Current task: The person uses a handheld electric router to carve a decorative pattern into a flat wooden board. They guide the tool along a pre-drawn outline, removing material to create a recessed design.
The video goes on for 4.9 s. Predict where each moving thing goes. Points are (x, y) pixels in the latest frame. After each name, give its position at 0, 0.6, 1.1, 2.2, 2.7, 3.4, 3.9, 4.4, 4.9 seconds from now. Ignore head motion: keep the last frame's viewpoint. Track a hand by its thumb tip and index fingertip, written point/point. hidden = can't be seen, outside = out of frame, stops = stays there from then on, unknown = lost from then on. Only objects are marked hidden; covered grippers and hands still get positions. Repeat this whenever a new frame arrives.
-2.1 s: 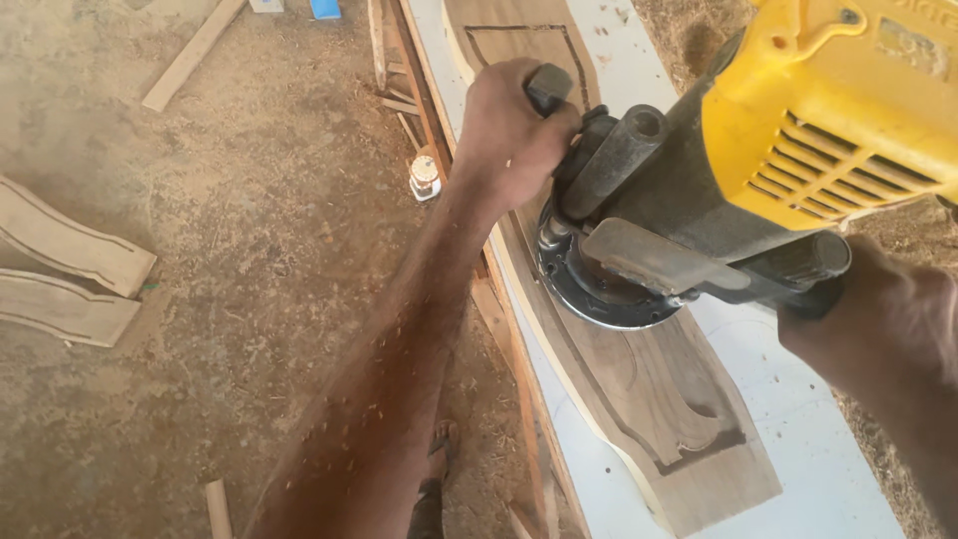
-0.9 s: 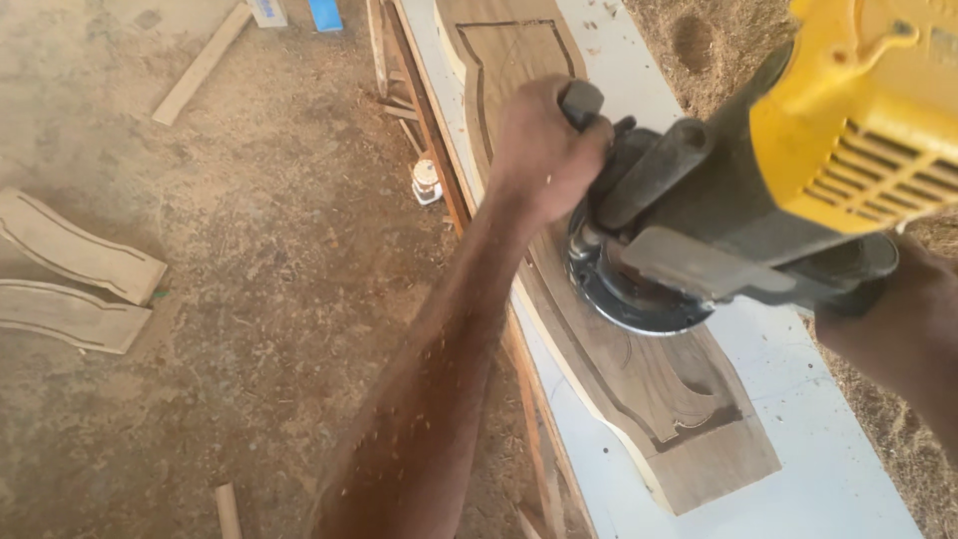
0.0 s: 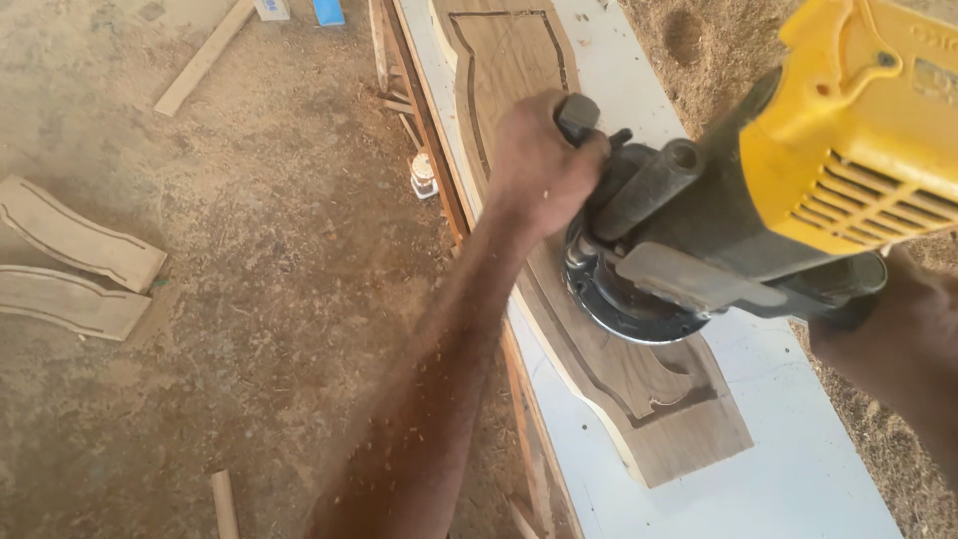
yellow and black electric router: (748, 210) (741, 198) (774, 227) (728, 223) (729, 203) (705, 194) (727, 195) (722, 163) (687, 137)
left hand: (592, 143)/(585, 149) (588, 137)/(580, 136) (613, 166)/(601, 164) (570, 166)/(557, 165) (573, 156)/(560, 149) (557, 162)/(545, 156) (561, 168)/(547, 161) (553, 142)/(542, 144) (523, 117)/(509, 117)
right hand: (824, 299)/(848, 278) (829, 301)/(847, 281) (851, 329)/(874, 300) (825, 277)/(833, 284) (816, 252)/(829, 262) (790, 256)/(809, 250) (812, 247)/(833, 235) (802, 226)/(822, 211) (769, 182)/(779, 160)

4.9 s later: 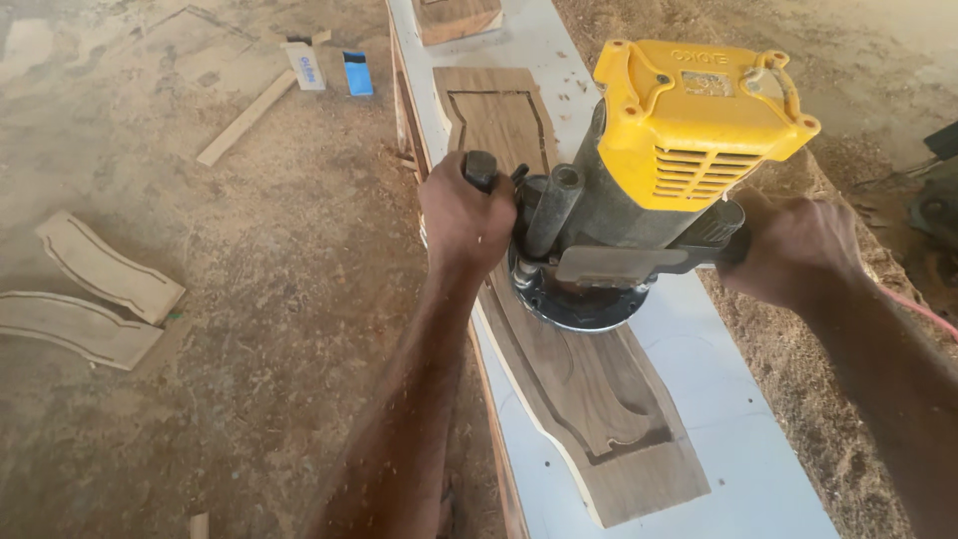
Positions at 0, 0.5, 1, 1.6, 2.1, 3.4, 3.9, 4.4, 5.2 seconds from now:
yellow and black electric router: (647, 199) (629, 205) (622, 208) (642, 219) (651, 225) (661, 241) (667, 250) (670, 257) (682, 248)
left hand: (498, 176)/(487, 176) (483, 186)/(477, 194) (472, 201)/(466, 209) (491, 205)/(482, 210) (497, 211)/(488, 216) (504, 228)/(495, 235) (506, 234)/(496, 243) stops
right hand: (731, 242)/(739, 223) (721, 240)/(721, 217) (723, 236)/(725, 228) (736, 254)/(741, 239) (740, 259)/(759, 252) (755, 273)/(771, 272) (756, 279)/(779, 274) (765, 294)/(793, 288) (761, 285)/(800, 278)

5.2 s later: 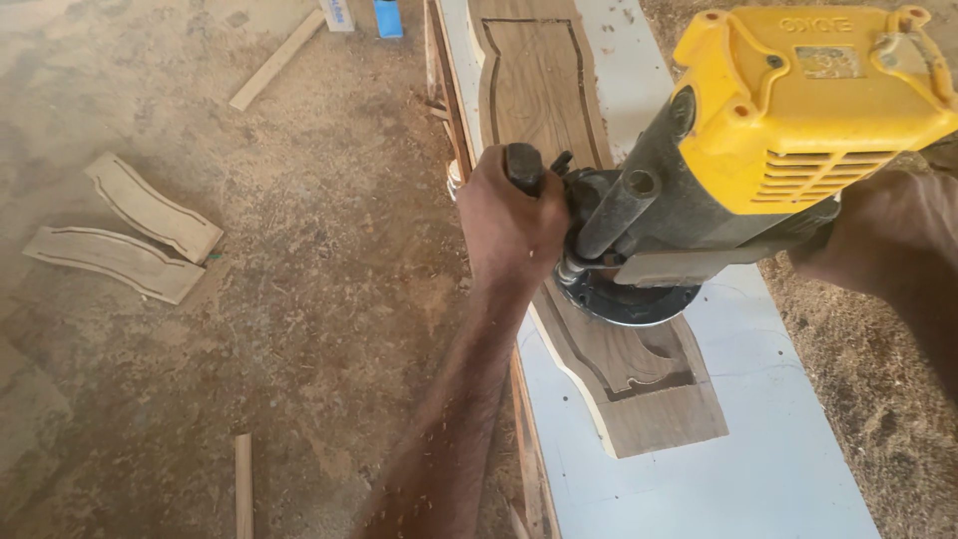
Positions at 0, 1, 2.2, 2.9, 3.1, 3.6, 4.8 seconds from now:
yellow and black electric router: (726, 192) (716, 165) (651, 142) (697, 204) (691, 179) (682, 138) (689, 126)
left hand: (542, 173)/(530, 178) (535, 151)/(523, 155) (503, 126)/(497, 128) (541, 171)/(535, 180) (535, 144)/(527, 152) (528, 103)/(522, 99) (525, 92)/(517, 95)
right hand: (809, 239)/(854, 232) (794, 223)/(839, 218) (768, 180)/(763, 174) (813, 249)/(820, 229) (792, 235)/(805, 218) (773, 190)/(790, 188) (773, 176)/(781, 155)

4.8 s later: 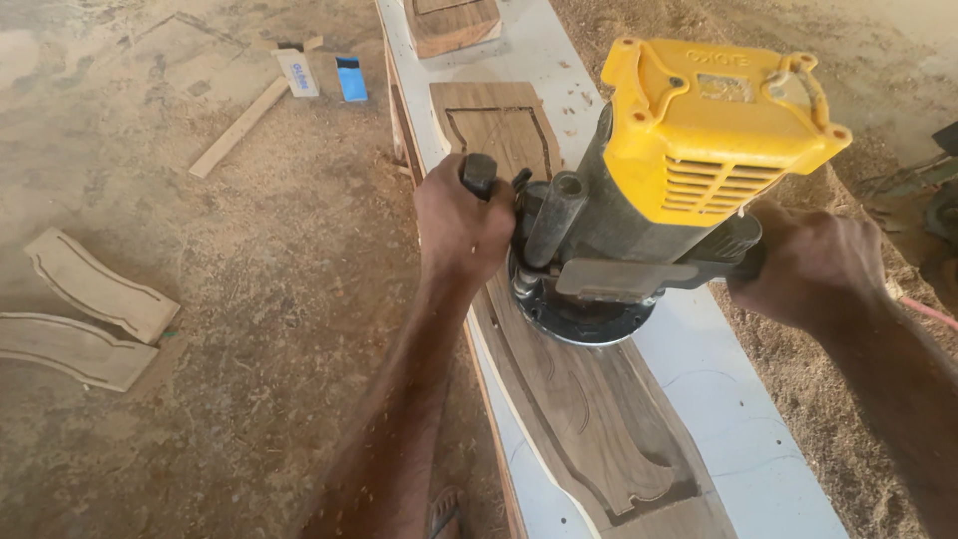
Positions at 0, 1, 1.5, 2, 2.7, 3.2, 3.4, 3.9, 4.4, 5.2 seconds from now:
yellow and black electric router: (659, 210) (631, 189) (629, 175) (628, 162) (625, 146) (616, 136) (611, 132) (602, 120) (592, 115) (587, 124)
left hand: (496, 185)/(487, 186) (481, 167)/(471, 167) (478, 155)/(471, 156) (479, 147)/(473, 154) (478, 131)/(472, 142) (473, 121)/(466, 122) (470, 118)/(465, 122) (463, 107)/(456, 109) (456, 103)/(449, 103) (449, 112)/(443, 114)
right hand: (743, 249)/(748, 229) (721, 244)/(738, 227) (723, 232)/(738, 224) (711, 235)/(730, 210) (708, 220)/(730, 197) (703, 201)/(717, 188) (700, 198)/(713, 184) (694, 177)/(702, 172) (682, 172)/(691, 158) (681, 177)/(693, 168)

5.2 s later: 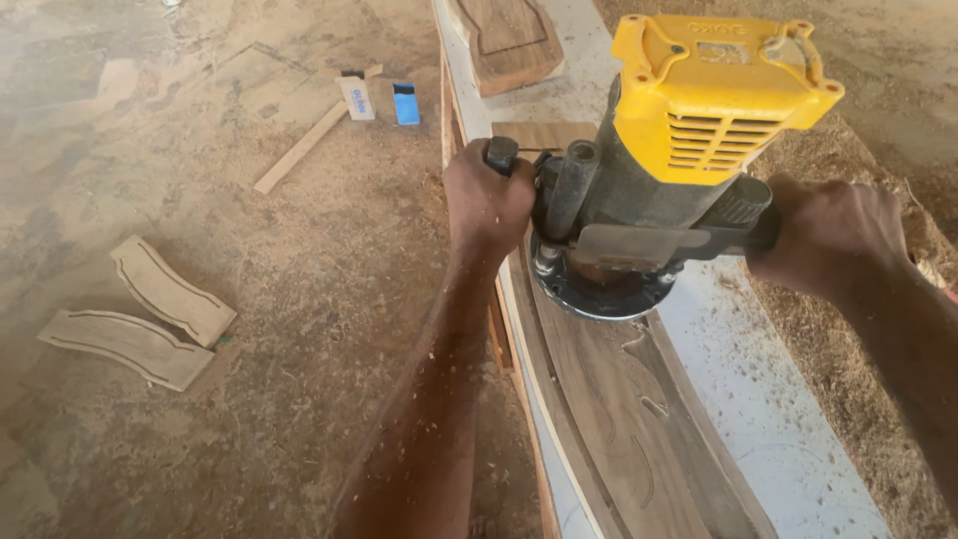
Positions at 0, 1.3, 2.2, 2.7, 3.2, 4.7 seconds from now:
yellow and black electric router: (665, 177) (652, 193) (642, 204) (641, 215) (652, 224) (633, 164)
left hand: (519, 163)/(512, 163) (506, 183)/(502, 192) (491, 202)/(487, 211) (485, 216)/(482, 225) (483, 246)/(483, 257) (490, 148)/(482, 155)
right hand: (768, 234)/(782, 225) (765, 247)/(775, 236) (761, 239)/(766, 223) (766, 245)/(783, 238) (732, 191)/(759, 168) (742, 230)/(762, 225)

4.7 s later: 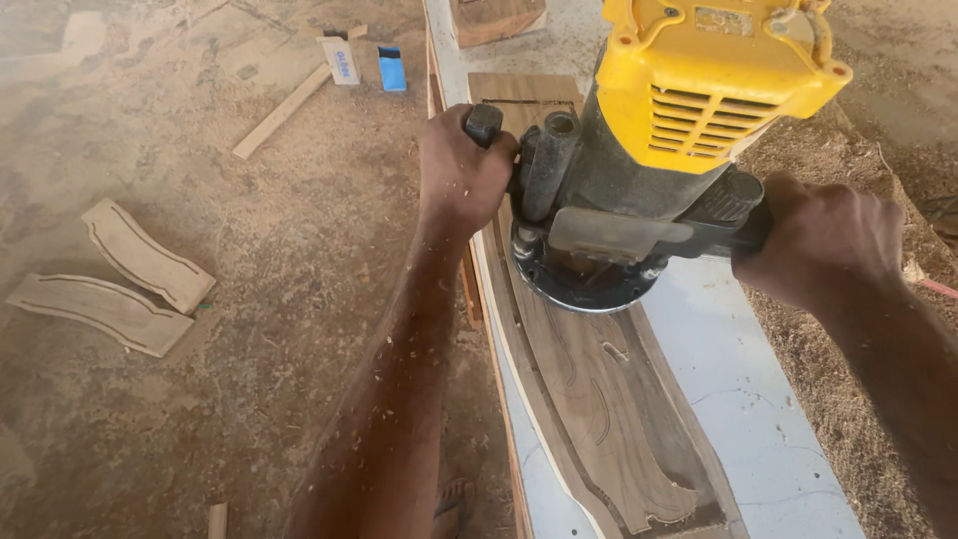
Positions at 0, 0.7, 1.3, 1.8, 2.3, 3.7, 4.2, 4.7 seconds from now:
yellow and black electric router: (651, 162) (654, 179) (650, 190) (644, 196) (648, 204) (658, 186) (637, 147) (626, 128)
left hand: (503, 139)/(493, 146) (493, 166)/(484, 177) (481, 182)/(474, 192) (471, 198)/(468, 208) (470, 212)/(466, 220) (489, 168)/(481, 175) (496, 121)/(483, 129) (493, 105)/(480, 114)
right hand: (754, 233)/(775, 229) (770, 231)/(772, 217) (755, 225)/(766, 210) (756, 237)/(780, 226) (748, 234)/(764, 183) (761, 230)/(774, 210) (735, 225)/(760, 218) (726, 220)/(747, 210)

